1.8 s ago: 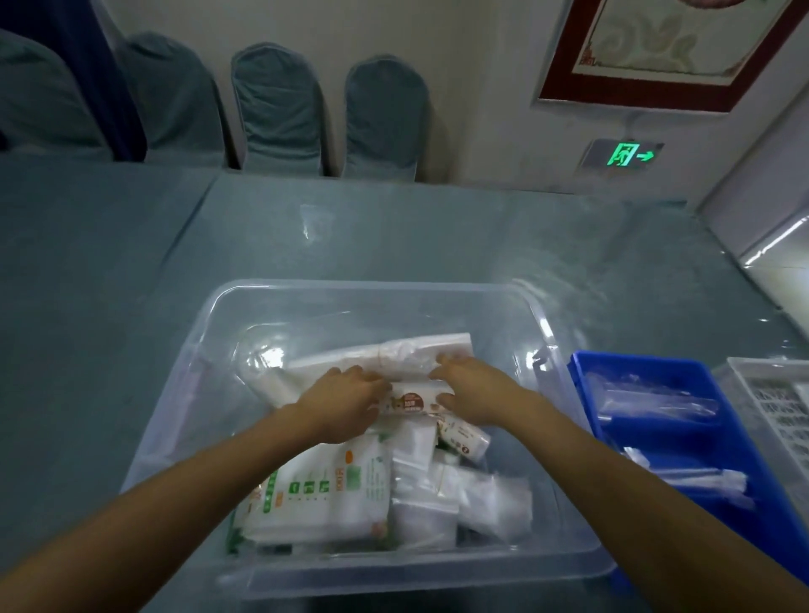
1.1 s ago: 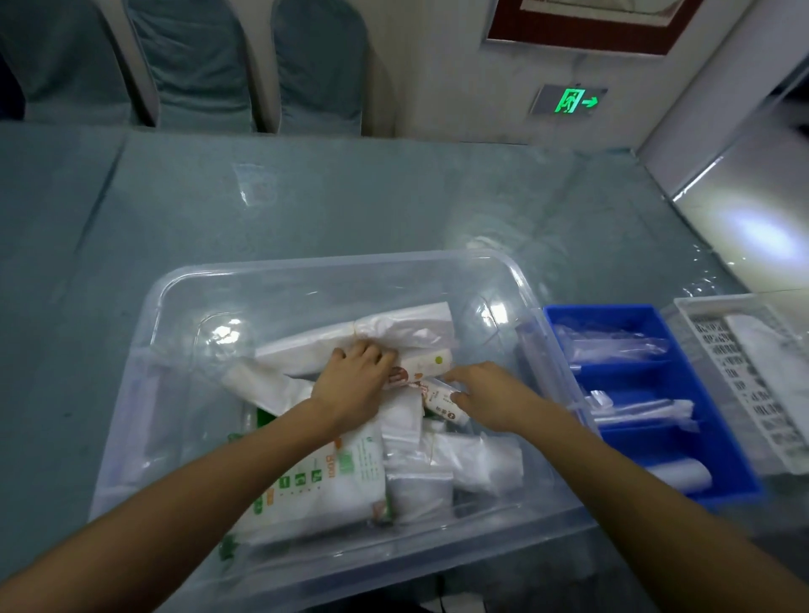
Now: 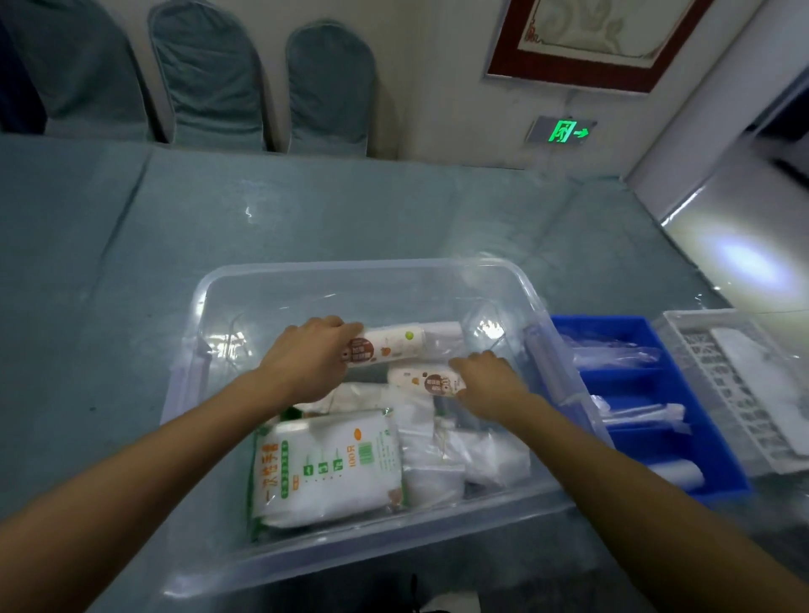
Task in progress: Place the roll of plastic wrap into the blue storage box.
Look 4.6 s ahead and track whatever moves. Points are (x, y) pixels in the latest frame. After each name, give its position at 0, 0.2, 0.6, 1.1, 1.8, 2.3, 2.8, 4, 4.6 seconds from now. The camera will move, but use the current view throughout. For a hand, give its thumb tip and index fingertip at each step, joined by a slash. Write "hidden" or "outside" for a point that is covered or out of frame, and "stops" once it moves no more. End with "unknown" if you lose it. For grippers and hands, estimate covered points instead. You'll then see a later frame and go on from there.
printed roll of plastic wrap: (369, 346) (385, 328) (432, 279) (660, 334) (694, 453) (657, 452) (648, 450) stops
printed roll of plastic wrap: (432, 380) (448, 363) (518, 331) (753, 412) outside (714, 426) (646, 406) (653, 400) (571, 454)
plain white roll of plastic wrap: (673, 475) (673, 475) (673, 475) (673, 475) (673, 475) (673, 475) (673, 475) (684, 441) (669, 420)
left hand: (352, 359)/(364, 330) (359, 347)/(375, 317) (405, 307)/(425, 263) (656, 368)/(685, 317) (705, 477)/(715, 436) (663, 470)/(661, 439) (660, 483)/(656, 453) (677, 464)/(662, 436) (671, 445)/(651, 412)
right hand: (456, 392)/(452, 374) (472, 378)/(470, 354) (558, 371)/(562, 354) outside outside outside (753, 445)/(742, 421) (774, 447)/(762, 424) (709, 486)/(684, 453)

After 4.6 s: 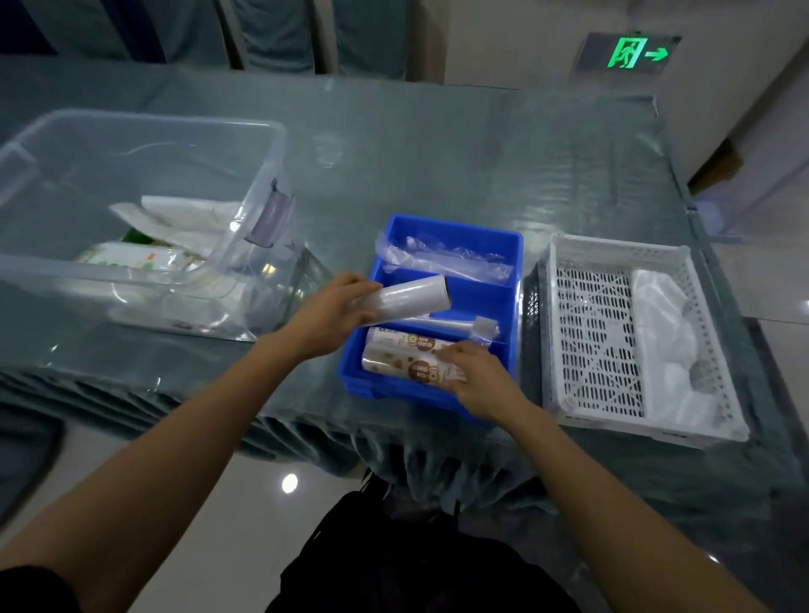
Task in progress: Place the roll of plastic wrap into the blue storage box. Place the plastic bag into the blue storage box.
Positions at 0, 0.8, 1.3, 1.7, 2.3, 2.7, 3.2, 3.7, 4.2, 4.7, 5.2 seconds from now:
printed roll of plastic wrap: (413, 365) (356, 350) stops
plain white roll of plastic wrap: (402, 300) (441, 357) (436, 364) (372, 332) stops
rubber-banded bundle of plastic bags: (133, 258) (133, 258) (133, 258) (133, 258) (133, 258) (133, 258) (133, 258) (135, 242) (96, 205) (61, 119) (43, 124)
left hand: (373, 314)/(378, 285) (413, 366)/(424, 340) (400, 356)/(412, 333) (308, 260)/(318, 250) (37, 214)/(51, 192) (62, 205)/(74, 188) (133, 201)/(148, 195) (162, 209)/(180, 206) (163, 218)/(182, 217) (158, 175)/(172, 165) (166, 187)/(173, 184)
right hand: (442, 383)/(438, 349) (481, 378)/(473, 351) (475, 369)/(468, 350) (388, 274)/(388, 257) (145, 228)/(147, 216) (140, 216)/(146, 207) (173, 227)/(187, 218) (207, 285)/(230, 283) (202, 267)/(206, 252) (189, 176)/(195, 171) (174, 181)/(189, 177)

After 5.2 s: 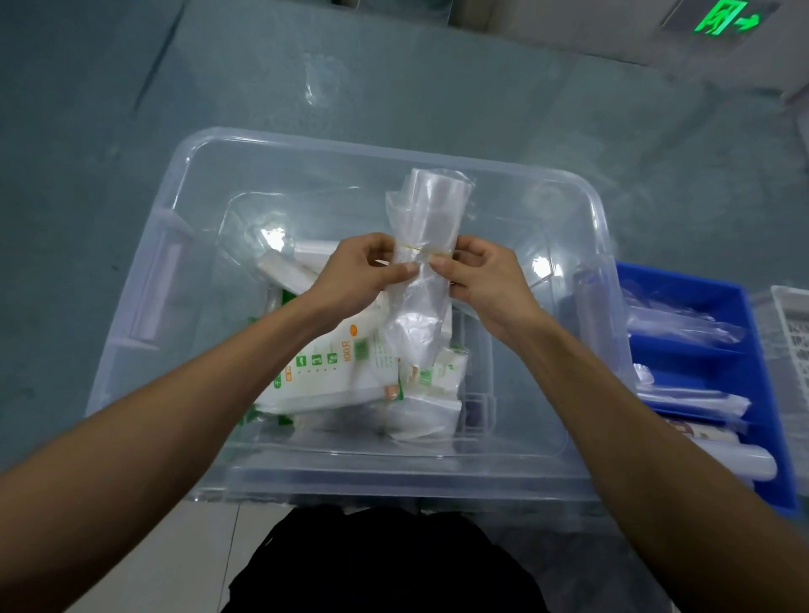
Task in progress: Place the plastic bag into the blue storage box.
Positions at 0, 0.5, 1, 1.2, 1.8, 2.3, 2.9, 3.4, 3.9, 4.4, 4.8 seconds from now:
rubber-banded bundle of plastic bags: (422, 263) (395, 259) (391, 251) (388, 241) (400, 258) (396, 235) (406, 270) (486, 244) outside outside outside
rubber-banded bundle of plastic bags: (411, 416) (411, 416) (404, 407) (403, 386) (455, 295) (424, 267) (422, 279) (501, 253) outside outside outside
left hand: (416, 269)/(412, 259) (390, 258)/(377, 257) (382, 249)/(371, 248) (377, 236)/(366, 236) (396, 250)/(386, 247) (392, 264)/(405, 257) (429, 263)/(427, 260) (510, 229)/(489, 207) outside outside outside
right hand: (432, 262)/(434, 247) (414, 406)/(416, 392) (451, 394)/(458, 389) (451, 361)/(456, 365) (486, 228)/(482, 238) (471, 188)/(464, 193) (460, 195)/(490, 170) (515, 256)/(518, 236) outside outside outside

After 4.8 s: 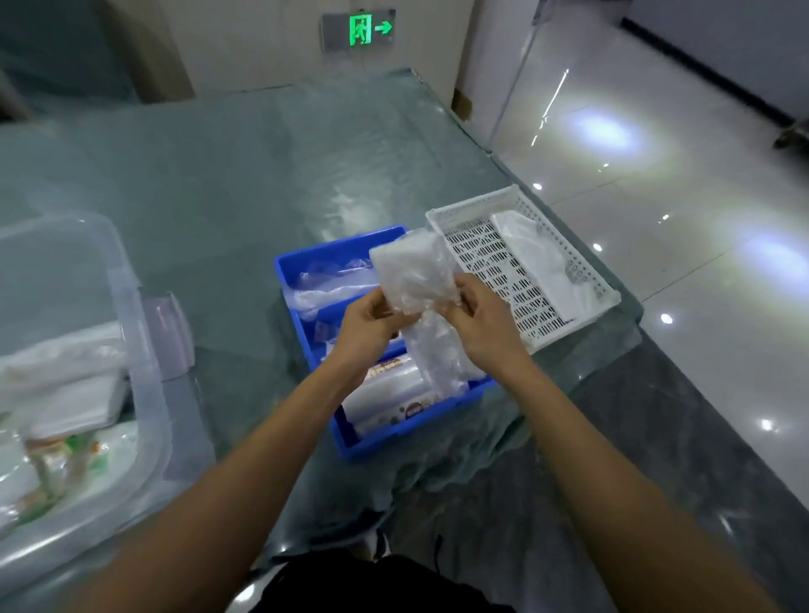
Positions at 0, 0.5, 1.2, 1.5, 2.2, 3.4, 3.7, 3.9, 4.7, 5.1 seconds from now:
rubber-banded bundle of plastic bags: (422, 303) (387, 272) (362, 270) (355, 278) (365, 314) (372, 309) stops
rubber-banded bundle of plastic bags: (427, 307) (391, 274) (366, 271) (360, 279) (369, 316) stops
thin folded stack of white plastic bags: (376, 338) (376, 338) (397, 331) (400, 327) (400, 332) (390, 339) stops
left hand: (417, 311)/(412, 295) (378, 344)/(369, 331) (368, 349)/(374, 346) (368, 343)/(372, 346) (366, 344)/(375, 342) (362, 341)/(360, 337) (356, 346)/(350, 338) (357, 346)/(343, 327) (106, 364)/(97, 339) outside
right hand: (438, 301)/(438, 286) (407, 264)/(398, 254) (379, 253)/(368, 249) (370, 264)/(358, 255) (365, 315)/(360, 310) (421, 333)/(405, 336) (414, 323)/(397, 318) (405, 310)/(388, 304) (216, 300)/(194, 290) outside

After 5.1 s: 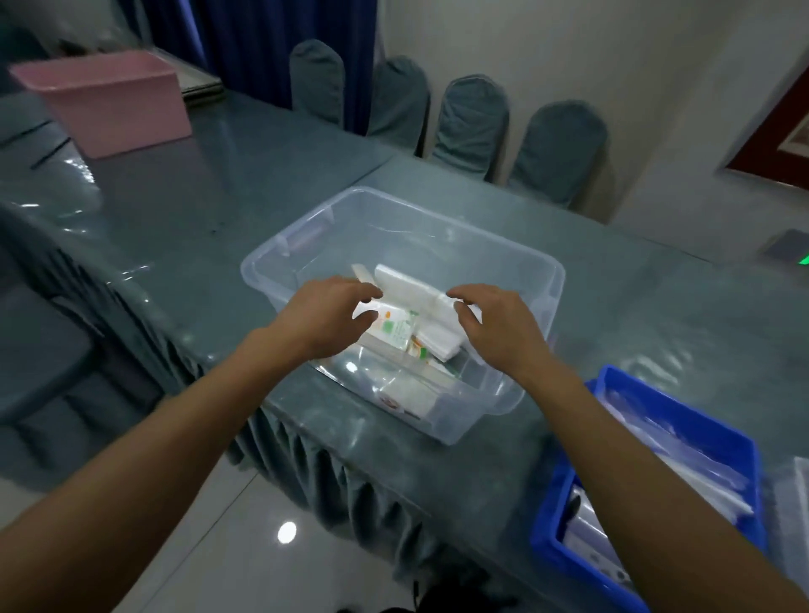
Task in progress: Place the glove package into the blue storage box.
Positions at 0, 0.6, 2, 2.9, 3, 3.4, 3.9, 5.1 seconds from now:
green disposable glove package: (384, 325) (384, 325) (437, 257) (419, 221) (421, 224) (425, 225) (426, 224) (422, 216)
green disposable glove package: hidden hidden (374, 333) (374, 333) (374, 333) (367, 326) (370, 327) (396, 302)
left hand: (375, 310)/(380, 292) (362, 272)/(366, 269) (396, 227)/(402, 227) (394, 218)/(401, 209) (395, 218)/(402, 210) (396, 222)/(399, 215) (395, 221)/(401, 213) (392, 215)/(398, 205)
right hand: (461, 306)/(450, 298) (399, 291)/(395, 284) (462, 262)/(463, 256) (400, 303)/(404, 299) (389, 314)/(397, 309) (374, 347)/(376, 325) (399, 345)/(393, 331) (400, 319)/(407, 288)

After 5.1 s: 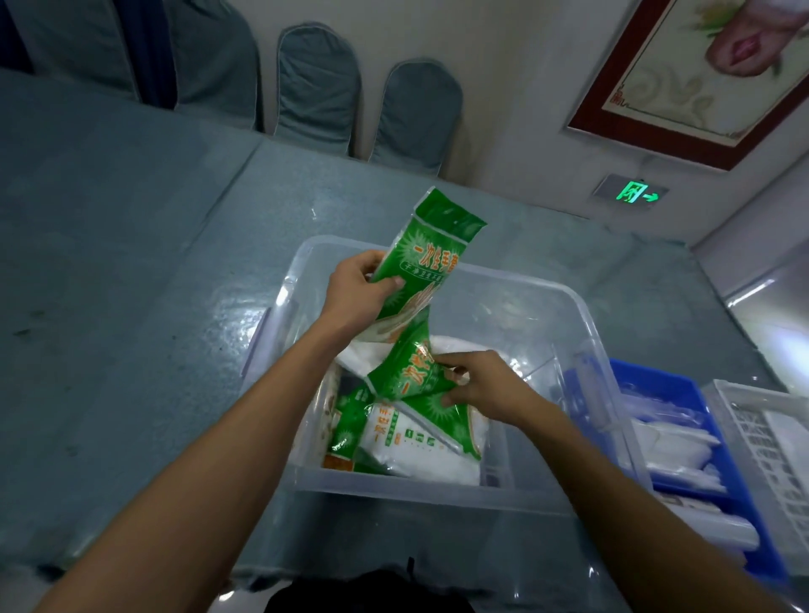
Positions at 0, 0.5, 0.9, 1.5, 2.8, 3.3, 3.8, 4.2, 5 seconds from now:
green disposable glove package: (421, 267) (421, 281) (433, 284) (445, 280) outside outside (754, 374) (743, 361) (671, 344)
green disposable glove package: (423, 383) (465, 296) (442, 290) (451, 285) outside outside (751, 378) (740, 365) (667, 349)
loose clear plastic gloves: (660, 408) (660, 408) (660, 408) (660, 408) (660, 408) (660, 408) (680, 406) (662, 409) (678, 406)
left hand: (400, 282)/(400, 265) (418, 290)/(425, 279) (426, 276)/(424, 271) (429, 275)/(428, 268) outside (687, 413)/(677, 395) (657, 416)/(637, 384) (641, 414)/(631, 395) (659, 420)/(663, 424)
right hand: (444, 407)/(429, 361) (466, 321)/(485, 284) (435, 298)/(483, 265) (471, 303)/(492, 282) outside outside (771, 385)/(777, 380) (761, 370)/(763, 365) (690, 356)/(687, 342)

